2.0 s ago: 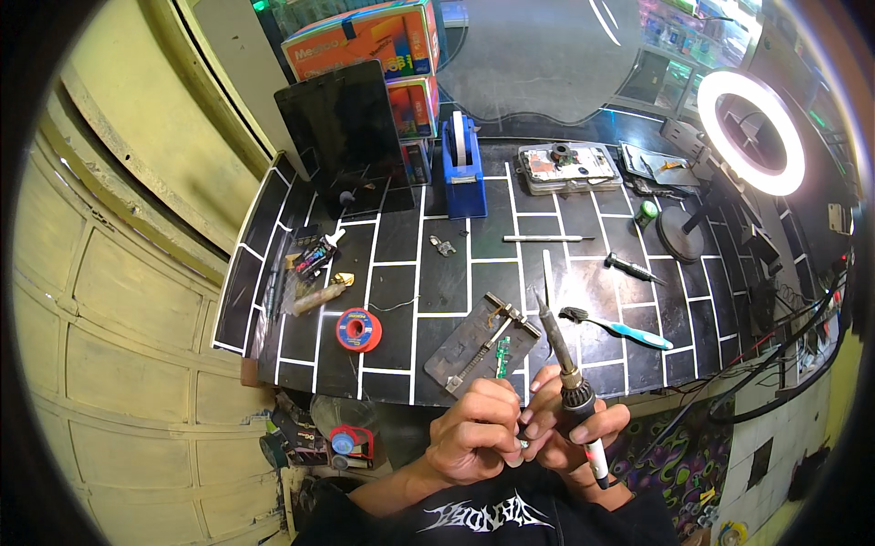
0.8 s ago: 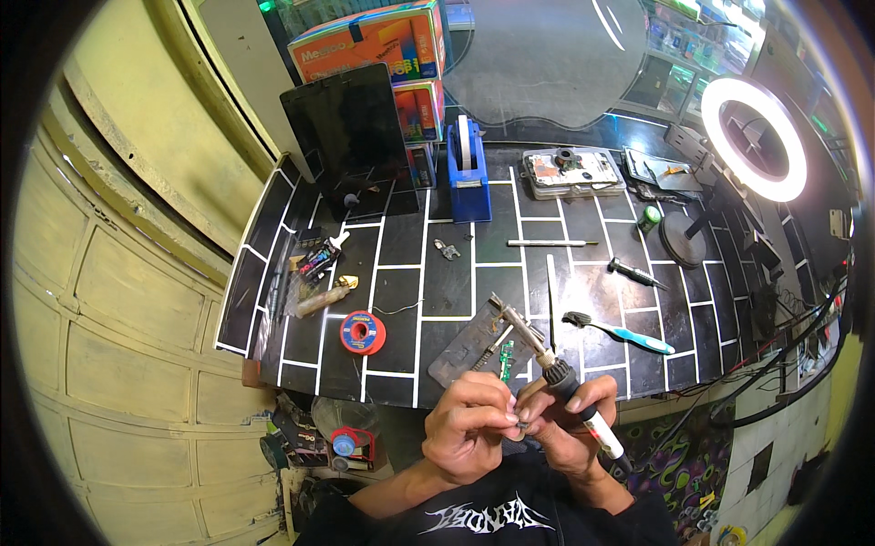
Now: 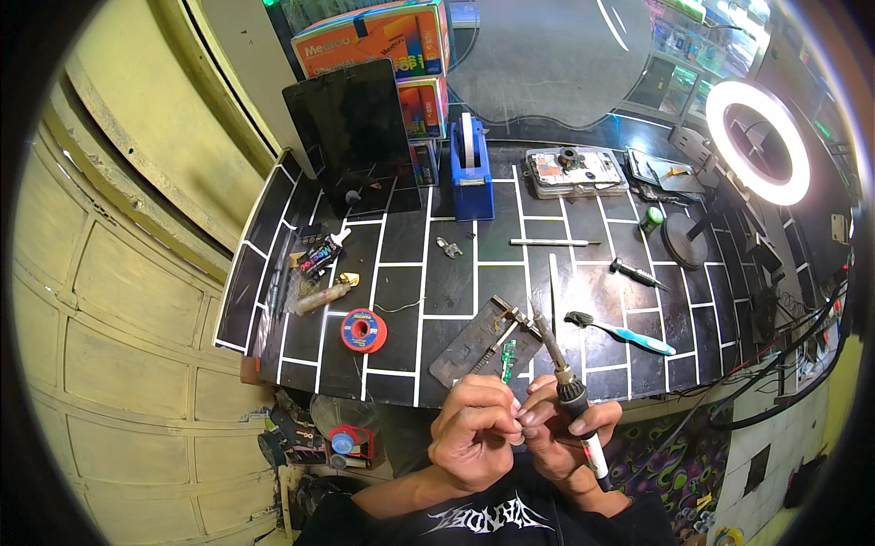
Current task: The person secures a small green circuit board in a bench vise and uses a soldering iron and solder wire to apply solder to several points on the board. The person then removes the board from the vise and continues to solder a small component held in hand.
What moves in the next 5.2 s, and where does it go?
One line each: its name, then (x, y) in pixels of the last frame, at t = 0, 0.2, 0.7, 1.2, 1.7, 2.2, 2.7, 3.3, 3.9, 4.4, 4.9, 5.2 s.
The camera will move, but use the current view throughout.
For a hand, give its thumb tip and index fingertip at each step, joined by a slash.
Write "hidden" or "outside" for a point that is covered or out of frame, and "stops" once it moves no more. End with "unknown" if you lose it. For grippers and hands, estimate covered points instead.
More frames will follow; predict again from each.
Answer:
soldering iron with black and white handle: (570, 390) (563, 382) (586, 383) (561, 388) (555, 381) (562, 388) (562, 389) (562, 391) (559, 386) (565, 388) (549, 391) (550, 391)
tiny metal component: (522, 431) (517, 415) (496, 417) (520, 423) (522, 423) (523, 426) (519, 425) (520, 423) (528, 436) (533, 437) (523, 440) (524, 440)
left hand: (524, 410)/(510, 418) (516, 403)/(508, 411) (491, 414)/(487, 415) (513, 413)/(512, 417) (521, 414)/(511, 414) (523, 422)/(514, 420) (516, 424)/(510, 422) (520, 423)/(511, 418) (529, 435)/(514, 433) (527, 436)/(525, 427) (508, 447)/(515, 436) (509, 449)/(518, 436)
right hand: (517, 427)/(577, 421) (514, 421)/(569, 413) (548, 421)/(587, 402) (525, 427)/(562, 410) (527, 429)/(566, 405) (523, 435)/(571, 410) (521, 435)/(566, 415) (514, 429)/(566, 419) (517, 437)/(567, 419) (524, 434)/(555, 437) (518, 431)/(546, 438) (516, 434)/(551, 432)

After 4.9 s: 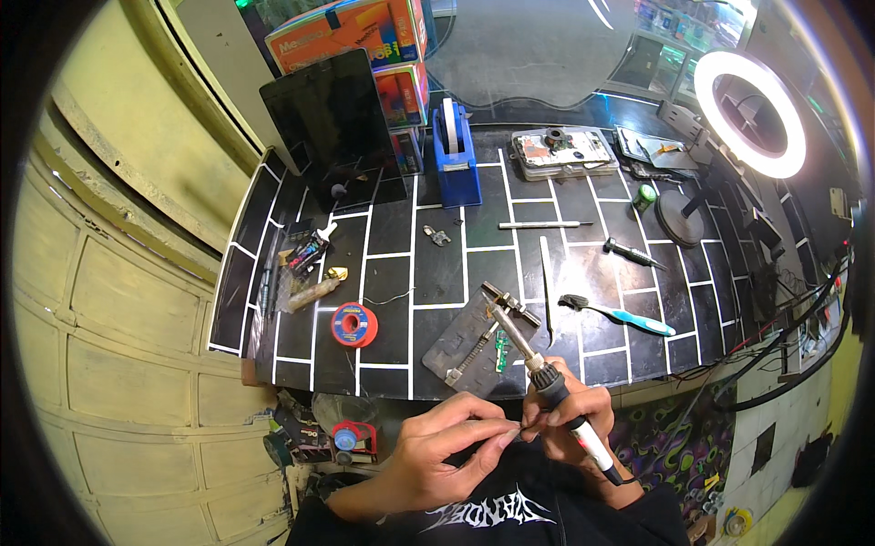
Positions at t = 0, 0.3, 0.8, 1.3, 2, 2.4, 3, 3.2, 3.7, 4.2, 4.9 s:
soldering iron with black and white handle: (545, 378) (546, 379) (545, 377) (551, 387) (576, 372) (581, 384) (574, 366) (578, 356) (569, 360) (634, 338) (659, 289)
tiny metal component: (521, 430) (521, 430) (521, 427) (526, 429) (536, 423) (540, 433) (533, 418) (530, 401) (522, 401) (450, 374) (471, 389)
left hand: (506, 437)/(512, 426) (507, 440)/(514, 426) (508, 434)/(512, 423) (515, 439)/(518, 421) (538, 418)/(528, 413) (536, 416)/(530, 420) (532, 413)/(522, 411) (524, 406)/(518, 401) (512, 397)/(510, 392) (426, 370)/(420, 362) (452, 387)/(447, 380)
right hand: (515, 421)/(544, 427) (513, 424)/(549, 421) (513, 424)/(551, 412) (515, 430)/(555, 426) (527, 419)/(581, 407) (526, 438)/(570, 417) (520, 429)/(573, 404) (527, 410)/(581, 385) (529, 410)/(569, 383) (660, 352)/(645, 330) (699, 285)/(689, 301)

